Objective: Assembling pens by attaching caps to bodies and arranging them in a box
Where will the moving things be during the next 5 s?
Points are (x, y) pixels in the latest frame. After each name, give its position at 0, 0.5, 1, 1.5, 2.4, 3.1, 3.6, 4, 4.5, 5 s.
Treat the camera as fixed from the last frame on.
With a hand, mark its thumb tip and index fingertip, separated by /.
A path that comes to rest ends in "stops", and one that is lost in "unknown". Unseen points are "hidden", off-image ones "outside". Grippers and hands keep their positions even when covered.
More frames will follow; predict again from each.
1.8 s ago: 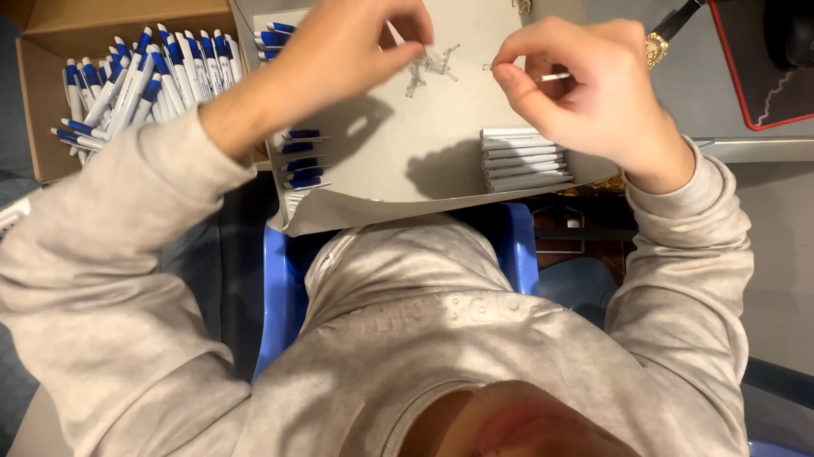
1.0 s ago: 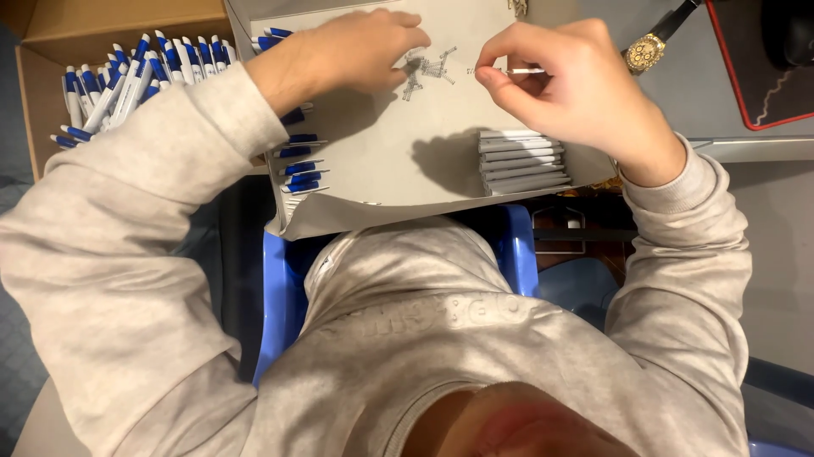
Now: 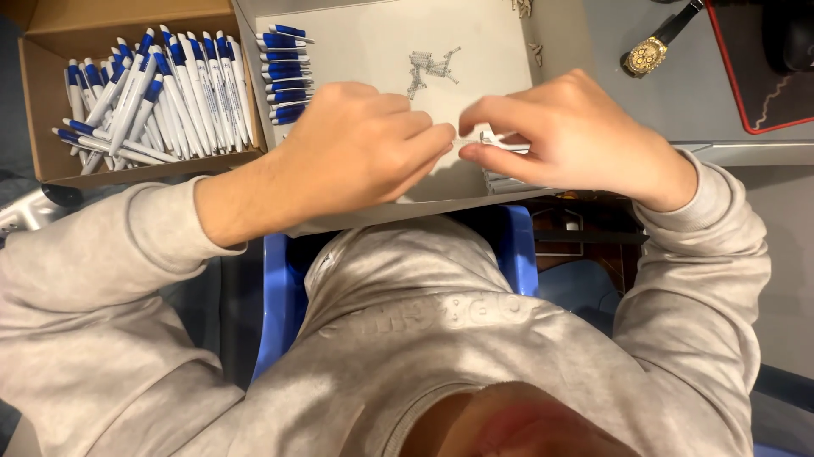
thin white ink refill: (499, 143) hidden hidden hidden (463, 139) (467, 129) (468, 139) hidden hidden hidden
small metal spring: (459, 140) (447, 134) (445, 129) (444, 132) (451, 140) (451, 132) (454, 138) hidden hidden hidden
left hand: (445, 134)/(415, 145) (423, 128)/(392, 147) (420, 125)/(394, 138) (418, 126)/(388, 146) (439, 136)/(396, 154) (426, 127)/(394, 146) (442, 136)/(402, 152) (428, 239)/(375, 193) (361, 179)/(354, 201) (357, 180)/(352, 202)
right hand: (468, 150)/(470, 130) (478, 133)/(447, 121) (477, 128)/(443, 111) (477, 131)/(443, 117) (468, 143)/(448, 125) (473, 129)/(450, 117) (465, 143)/(451, 127) (485, 111)/(434, 86) (496, 108)/(482, 103) (495, 136)/(505, 131)

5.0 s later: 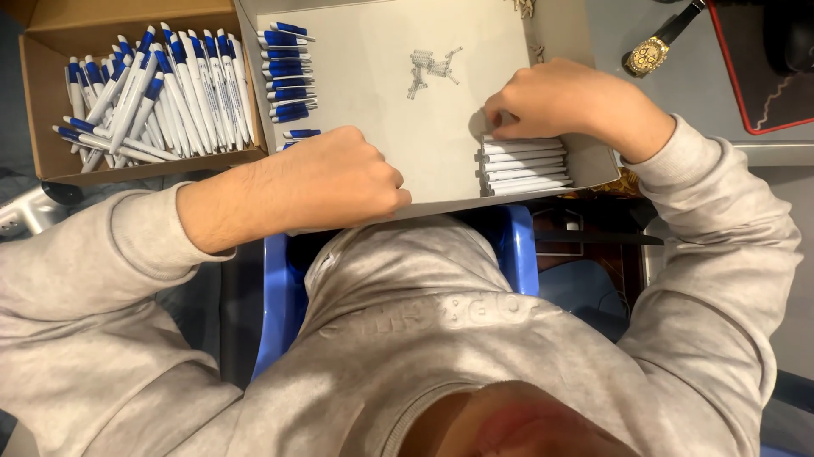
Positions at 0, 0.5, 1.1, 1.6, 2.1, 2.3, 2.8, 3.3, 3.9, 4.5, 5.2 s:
white pen barrel: (509, 137) (499, 120) (477, 122) (481, 152) (433, 137) (421, 135) (429, 131) (426, 126) (407, 144) (415, 141) (426, 138)
thin white ink refill: hidden hidden hidden (474, 115) (477, 96) (469, 105) (451, 126) hidden hidden hidden hidden
left hand: (359, 178)/(354, 199) (404, 255)/(356, 196) (443, 148)/(409, 118) (454, 164)/(447, 132) (437, 146)/(416, 131) (418, 142)/(398, 134) (412, 145)/(399, 136) (411, 139)/(388, 131) (412, 145)/(390, 138) (418, 148)/(387, 143) (436, 164)/(410, 132)
right hand: (497, 135)/(507, 130) (498, 119)/(501, 116) (478, 116)/(486, 110) (464, 150)/(470, 138) (509, 110)/(463, 110) (511, 111)/(477, 98) (532, 102)/(478, 113) (495, 84)/(470, 114) (450, 111)/(418, 115) (444, 130)/(402, 133) (437, 136)/(447, 130)

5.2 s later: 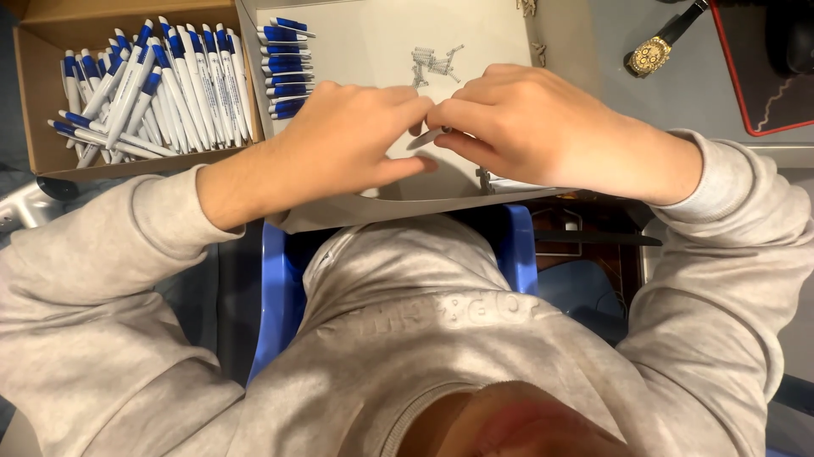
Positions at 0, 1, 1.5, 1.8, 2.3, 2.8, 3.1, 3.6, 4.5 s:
white pen barrel: (427, 137) (417, 128) hidden hidden hidden hidden (427, 150) (420, 156) (419, 155)
left hand: (438, 164)/(412, 131) (425, 137)/(428, 121) (434, 150)/(423, 140) (435, 153)/(407, 146) (434, 154)/(404, 144) (423, 147)/(405, 149) (427, 154)/(414, 154) (435, 168)/(395, 160) (437, 165)/(393, 160)

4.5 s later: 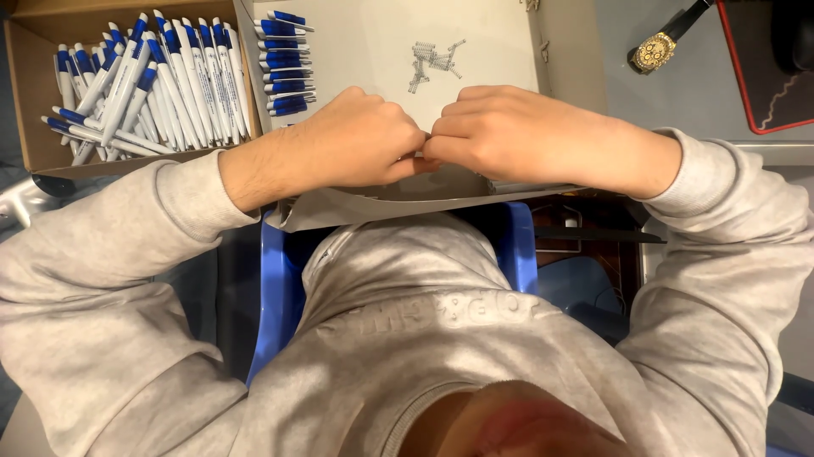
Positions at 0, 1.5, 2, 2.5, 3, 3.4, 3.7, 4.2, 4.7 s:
white pen barrel: (420, 154) hidden hidden hidden hidden (442, 144) (456, 139) (491, 121) (515, 121)
blue pen cap with white clip: hidden hidden hidden hidden hidden (332, 69) (333, 67) (334, 51) (421, 120)
right hand: (451, 145)/(442, 154) (443, 166)/(414, 158) (441, 167)/(417, 160) (438, 163)/(416, 157) (433, 165)/(417, 160) (451, 137)/(435, 131) (465, 128)/(451, 123) (501, 86)/(474, 87) (493, 104)/(461, 93)

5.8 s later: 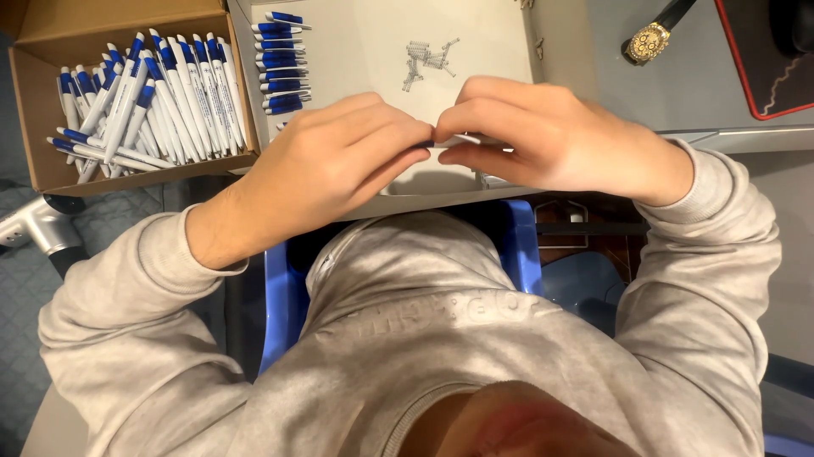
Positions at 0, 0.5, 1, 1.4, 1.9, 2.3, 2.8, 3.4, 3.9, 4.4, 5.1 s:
white pen barrel: (460, 140) (476, 145) (454, 155) (463, 147) (464, 144) (467, 148) (462, 150) (456, 154) (462, 149) stops
blue pen cap with white clip: (422, 147) (419, 150) (380, 159) (373, 164) (374, 163) (376, 162) (379, 163) (370, 169) (375, 159) stops
left hand: (427, 153)/(429, 138) (425, 158)/(434, 135) (386, 162)/(387, 144) (398, 167)/(387, 148) (396, 165)/(387, 151) (401, 162)/(390, 154) (406, 161)/(401, 150) (386, 171)/(393, 158) (378, 165)/(383, 145) (393, 167)/(393, 151) (397, 173)/(388, 135)
right hand: (449, 151)/(439, 136) (462, 167)/(448, 130) (499, 147)/(483, 140) (498, 136)/(486, 137) (495, 128)/(486, 141) (504, 131)/(498, 169) (506, 130)/(506, 180) (494, 141)/(487, 135) (498, 144)/(492, 132) (511, 145)/(499, 151) (501, 146)/(500, 141)

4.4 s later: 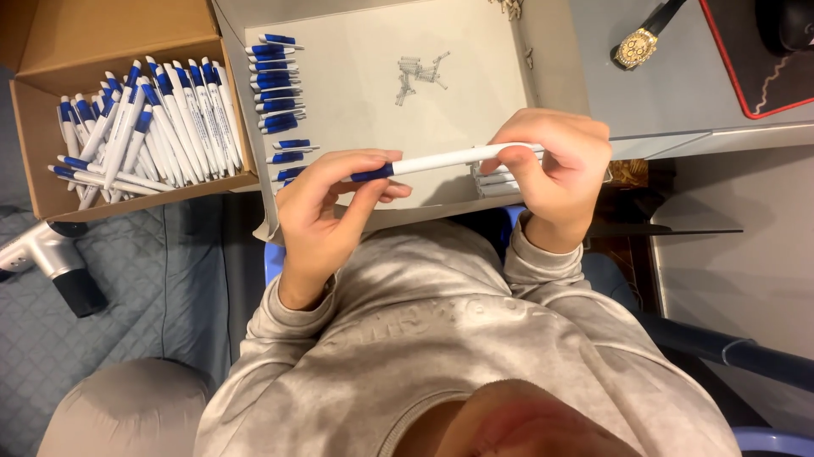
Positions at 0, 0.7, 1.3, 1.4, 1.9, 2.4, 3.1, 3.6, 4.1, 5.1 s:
blue pen cap with white clip: (370, 173) (367, 172) (379, 179) (378, 178) (380, 177) (386, 175) (376, 170) (380, 179) (381, 178) (377, 168)
left hand: (384, 178)/(382, 162) (388, 183)/(377, 147) (378, 185)/(383, 163) (378, 185)/(382, 162) (389, 181)/(391, 165) (389, 176)/(395, 165) (384, 193)/(382, 157) (383, 185)/(383, 167) (390, 181)/(391, 166) (397, 185)/(393, 152)
right hand: (499, 152)/(489, 158) (489, 153)/(489, 148) (484, 141)/(491, 142) (486, 145)/(491, 141) (493, 155)/(495, 142) (506, 153)/(508, 174) (487, 147)/(495, 134) (481, 149)/(490, 140) (485, 151)/(489, 147) (490, 148)/(495, 139)

